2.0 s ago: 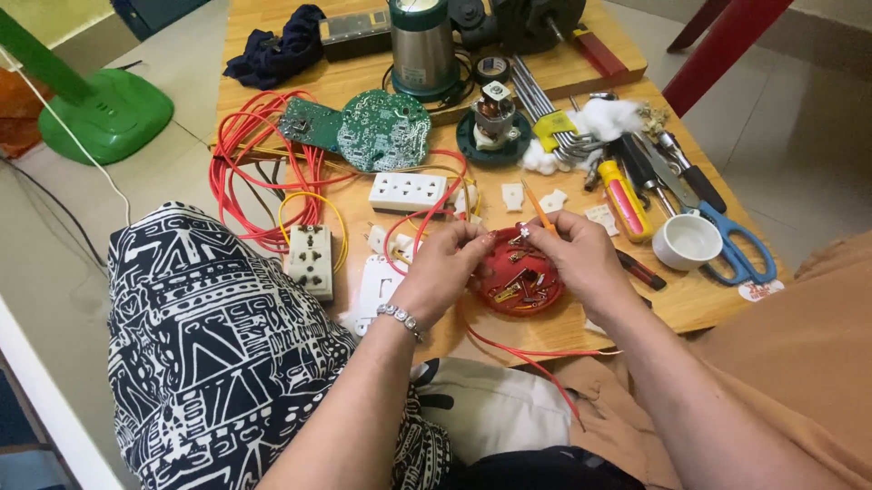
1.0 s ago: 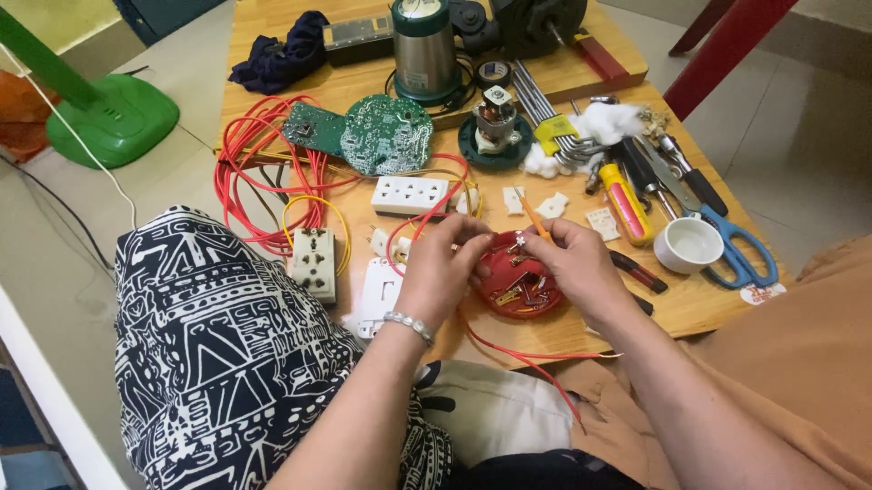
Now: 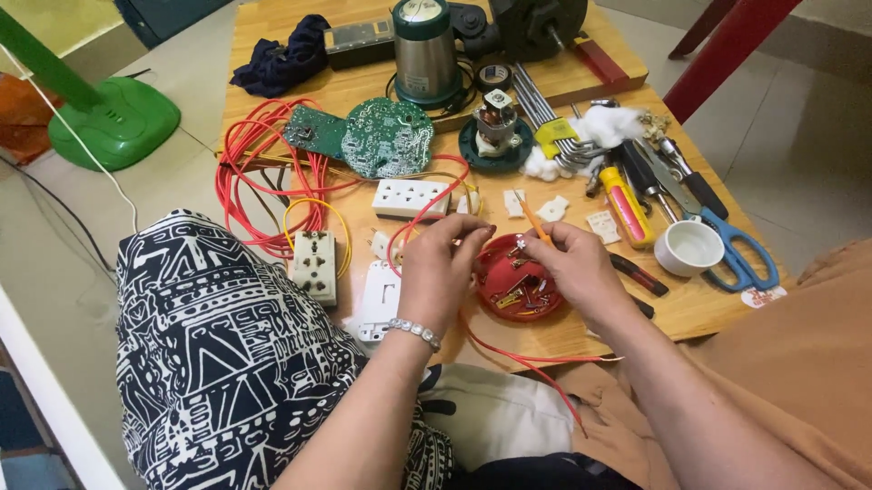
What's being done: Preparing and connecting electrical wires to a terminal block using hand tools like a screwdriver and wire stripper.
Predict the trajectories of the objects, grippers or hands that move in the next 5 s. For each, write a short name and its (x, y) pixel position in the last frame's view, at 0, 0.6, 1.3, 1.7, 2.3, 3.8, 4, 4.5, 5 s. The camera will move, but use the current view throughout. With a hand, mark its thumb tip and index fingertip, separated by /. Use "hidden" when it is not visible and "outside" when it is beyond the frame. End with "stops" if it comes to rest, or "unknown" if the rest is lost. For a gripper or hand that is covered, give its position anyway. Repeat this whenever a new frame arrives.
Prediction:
left hand: (487, 236)/(486, 233) (495, 253)/(498, 254) (481, 263)/(486, 252) (485, 263)/(492, 251) stops
right hand: (525, 247)/(524, 245) (522, 246)/(522, 246) (527, 235)/(525, 238) (518, 232)/(519, 236) (523, 234)/(522, 240) (519, 230)/(519, 238) stops

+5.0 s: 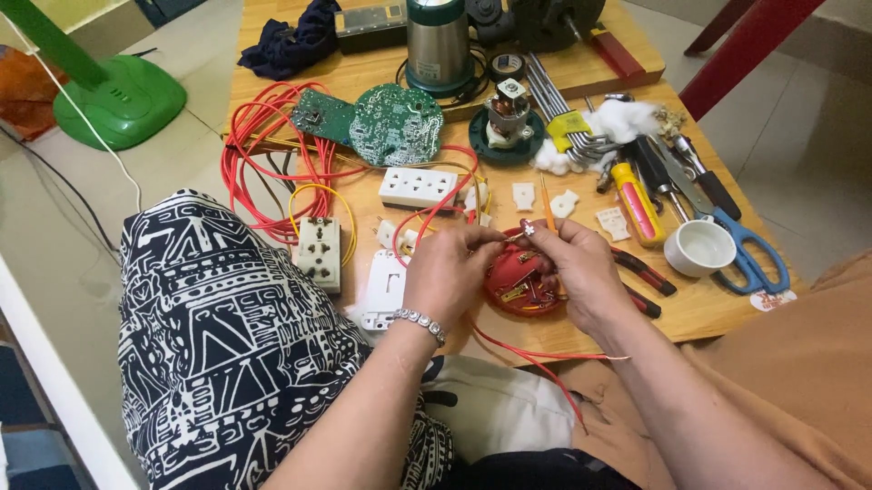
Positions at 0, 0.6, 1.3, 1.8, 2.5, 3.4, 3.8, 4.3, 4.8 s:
orange tester screwdriver: (552, 226) (555, 229) (543, 252) (540, 248) (535, 241) (539, 231) (555, 232) (542, 244) (580, 230)
left hand: (494, 254)/(503, 244) (494, 251)/(501, 241) (503, 254)/(503, 246) (496, 267)/(500, 240) (495, 269)/(496, 265) (506, 261)/(510, 256) (497, 259)/(503, 253) (494, 264)/(498, 259) (487, 256)/(494, 252)
right hand: (525, 227)/(529, 233) (532, 223)/(532, 230) (533, 265)/(535, 263) (523, 254)/(518, 253) (523, 256)/(527, 266) (522, 246)/(531, 256) (521, 239)/(523, 238) (527, 253)/(525, 265) (555, 242)/(559, 238)

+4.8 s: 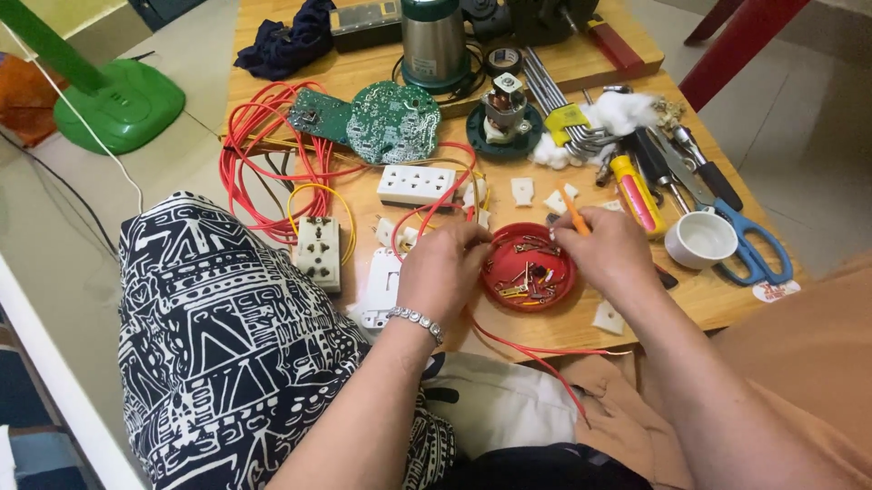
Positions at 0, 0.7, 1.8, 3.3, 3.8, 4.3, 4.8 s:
orange tester screwdriver: (579, 223) (550, 249) (566, 231) (574, 227) (574, 225) stops
small brass plug pin: hidden hidden (540, 252) (528, 232) (526, 232) (524, 236) (519, 236)
right hand: (554, 236)/(558, 232) (533, 265)/(534, 259) (538, 252)/(545, 236) (545, 227)/(542, 215) (545, 229)/(543, 216) (541, 233)/(541, 219) (537, 233)/(537, 221)

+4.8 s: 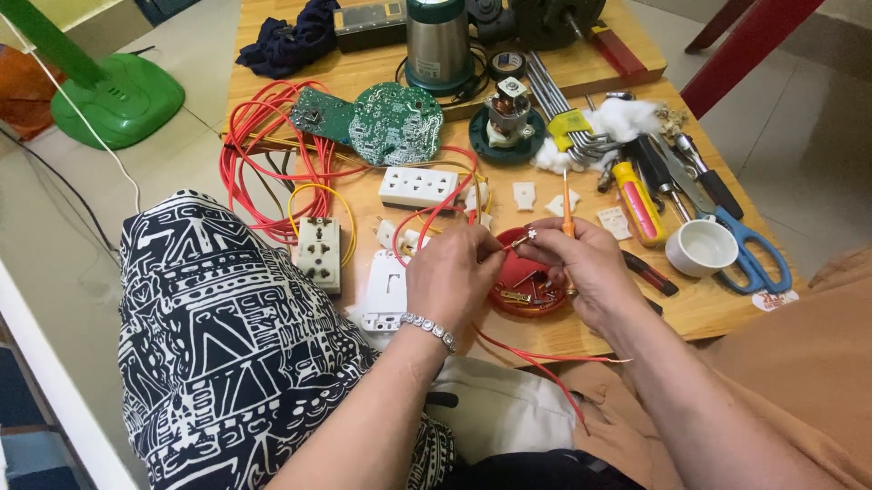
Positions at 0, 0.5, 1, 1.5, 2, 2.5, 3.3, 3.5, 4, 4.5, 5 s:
orange tester screwdriver: (568, 230) (562, 230) (547, 238) (544, 246) (539, 247) (526, 241) (533, 235) stops
small brass plug pin: (519, 241) (511, 244) (502, 254) (501, 257) (498, 262) (477, 222) (501, 251) (501, 253) (506, 251) stops
left hand: (498, 263)/(497, 259) (493, 259)/(498, 250) (489, 278)/(502, 252) (488, 268)/(496, 263) (488, 276)/(490, 268) (475, 246)/(473, 234) (492, 277)/(499, 251) (486, 271)/(491, 261) (498, 265)/(503, 257) (501, 271)/(502, 267) (506, 263)/(503, 265)
right hand: (538, 238)/(537, 226) (530, 243)/(530, 233) (519, 258)/(521, 244) (518, 267)/(515, 253) (513, 269)/(510, 256) (523, 258)/(513, 235) (509, 249)/(511, 246) (515, 249)/(515, 247) (518, 247)/(521, 244) (519, 257)/(521, 254) (524, 253)/(525, 253)

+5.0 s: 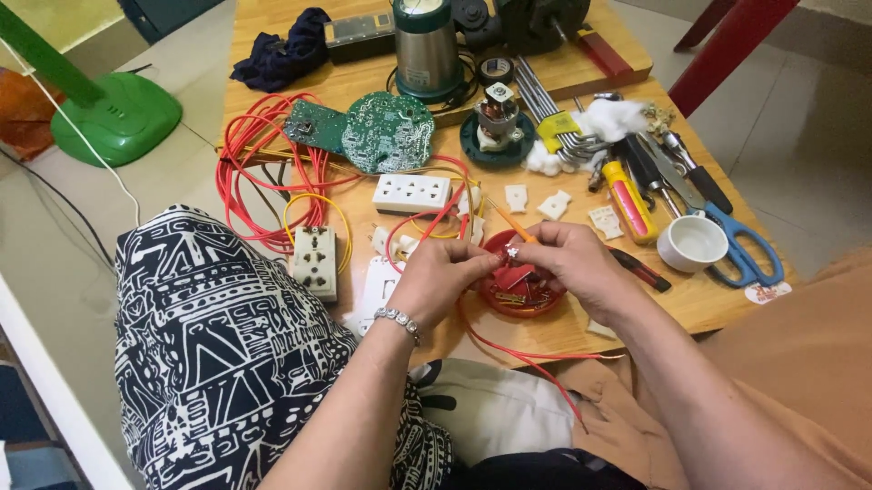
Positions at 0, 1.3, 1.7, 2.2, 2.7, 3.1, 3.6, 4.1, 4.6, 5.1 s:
orange tester screwdriver: (526, 237) (502, 245) (508, 246) (517, 254) stops
small brass plug pin: (501, 256) (451, 219) (453, 222) (462, 228) (467, 222) stops
left hand: (498, 264)/(496, 266) (444, 214)/(447, 218) (453, 219)/(451, 223) (461, 229)/(459, 231) (464, 225)/(462, 226) stops
right hand: (516, 254)/(517, 254) (509, 263)/(498, 241) (516, 264)/(505, 242) (512, 268)/(515, 253) (515, 268)/(521, 254) (532, 248)/(521, 269) (528, 250)/(523, 271) (531, 249)/(517, 256) (522, 256)/(511, 244) (528, 251)/(509, 256)

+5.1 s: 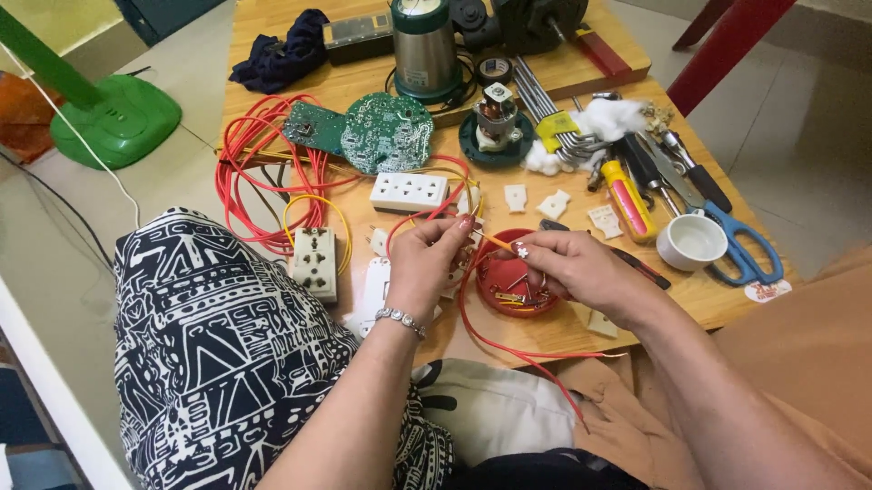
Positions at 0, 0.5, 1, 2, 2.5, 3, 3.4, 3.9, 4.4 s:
orange tester screwdriver: (519, 252) (523, 252) (520, 255) (525, 261) (531, 266) (539, 255) (566, 231) (518, 256) (513, 251)
small brass plug pin: (473, 225) (475, 224) (476, 226) (481, 219) (492, 219) (483, 217) (491, 231) (495, 232) (488, 226)
left hand: (468, 225)/(469, 224) (468, 227)/(468, 227) (471, 227)/(470, 225) (477, 229)/(478, 230) (482, 230)/(484, 228) (477, 233)/(478, 227) (481, 252)/(481, 238) (485, 251)/(483, 244) (485, 240)/(489, 225)
right hand: (529, 251)/(510, 255) (519, 261)/(504, 243) (524, 259)/(509, 249) (530, 252)/(502, 252) (530, 256)/(506, 258) (538, 246)/(524, 257) (562, 247)/(573, 208) (531, 256)/(537, 236) (571, 227)/(568, 220)

